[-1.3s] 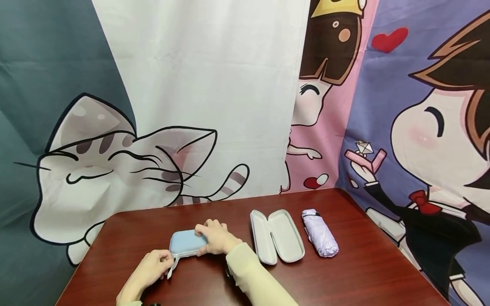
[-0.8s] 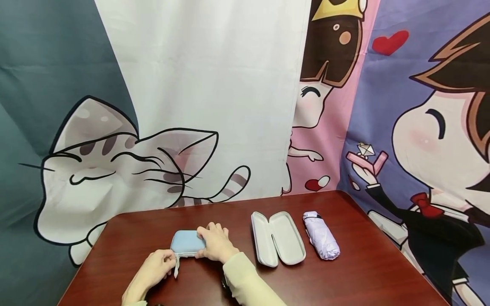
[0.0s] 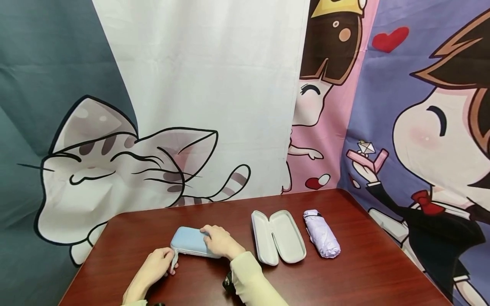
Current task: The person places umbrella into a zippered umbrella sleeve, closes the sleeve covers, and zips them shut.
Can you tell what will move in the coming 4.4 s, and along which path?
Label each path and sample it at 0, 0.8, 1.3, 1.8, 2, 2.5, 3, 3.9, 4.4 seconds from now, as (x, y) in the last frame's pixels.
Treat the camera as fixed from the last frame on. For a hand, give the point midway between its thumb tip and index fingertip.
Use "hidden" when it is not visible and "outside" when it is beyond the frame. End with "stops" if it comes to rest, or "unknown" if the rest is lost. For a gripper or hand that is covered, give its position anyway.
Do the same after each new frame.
left hand: (174, 259) (184, 247) (181, 241) (180, 236) (180, 238) (178, 236) (177, 225) (231, 214) (249, 221)
right hand: (201, 236) (198, 244) (196, 247) (194, 247) (195, 247) (196, 245) (208, 233) (289, 204) (316, 210)

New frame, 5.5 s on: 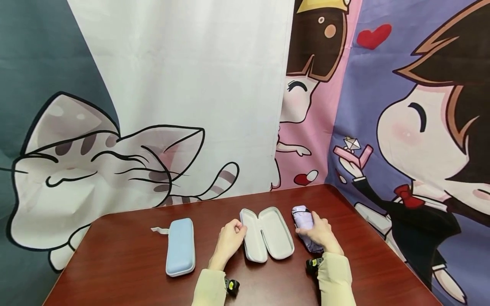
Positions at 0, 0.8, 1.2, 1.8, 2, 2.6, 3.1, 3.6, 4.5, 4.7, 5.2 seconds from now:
folded lavender umbrella: (308, 229) (307, 229) (306, 225) (293, 222) (285, 227) (274, 232) (273, 231) (272, 230) (273, 230) (274, 230) (277, 233)
right hand: (306, 223) (310, 223) (309, 218) (295, 215) (286, 219) (275, 225) (273, 224) (273, 225) (272, 225) (273, 224) (284, 217)

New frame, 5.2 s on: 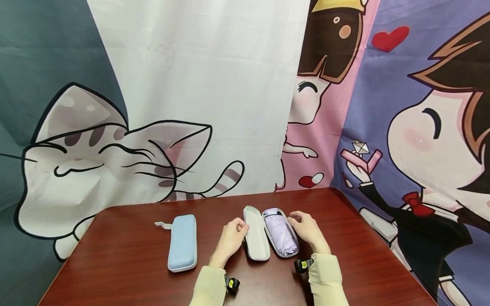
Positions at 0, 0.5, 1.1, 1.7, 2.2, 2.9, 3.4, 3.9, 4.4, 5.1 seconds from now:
lavender zippered umbrella case: (269, 233) (269, 233) (269, 232) (269, 231) (271, 231) (280, 230) stops
left hand: (246, 229) (247, 229) (248, 229) (256, 220) (263, 220) (280, 224) (285, 229) (288, 229) (289, 232) (284, 231)
right hand: (289, 219) (290, 225) (290, 228) (290, 229) (290, 229) (290, 229) (290, 229) (290, 229) (291, 230) (285, 225)

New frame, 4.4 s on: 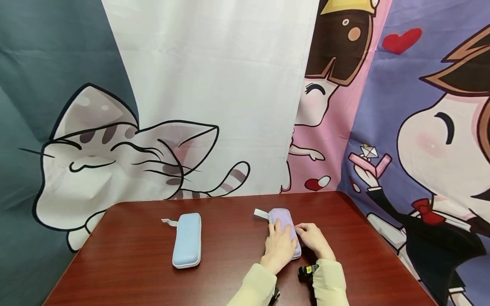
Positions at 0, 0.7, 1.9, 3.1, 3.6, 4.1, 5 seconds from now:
left hand: (293, 235) (288, 233) (267, 231) (264, 244) (256, 248) (254, 248) (251, 249)
right hand: (295, 232) (289, 227) (286, 231) (283, 239) (278, 239) stops

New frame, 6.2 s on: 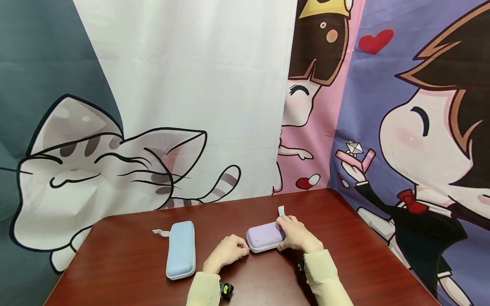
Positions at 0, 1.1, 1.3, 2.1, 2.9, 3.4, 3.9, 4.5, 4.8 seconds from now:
right hand: (279, 242) (278, 243) (279, 244) (275, 242) (267, 245) (269, 238) (257, 230) (259, 233) (265, 236)

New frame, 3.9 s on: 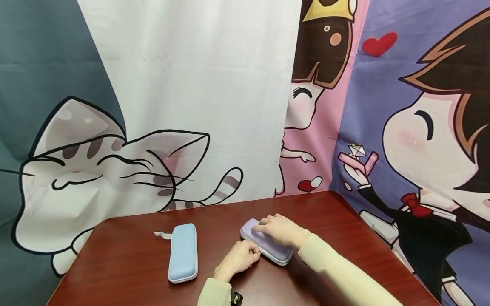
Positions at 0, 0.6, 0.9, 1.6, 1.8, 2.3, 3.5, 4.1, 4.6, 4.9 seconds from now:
left hand: (258, 260) (258, 258) (253, 257) (250, 256) (248, 256) (243, 257) (243, 258) stops
right hand: (260, 233) (261, 236) (268, 239) stops

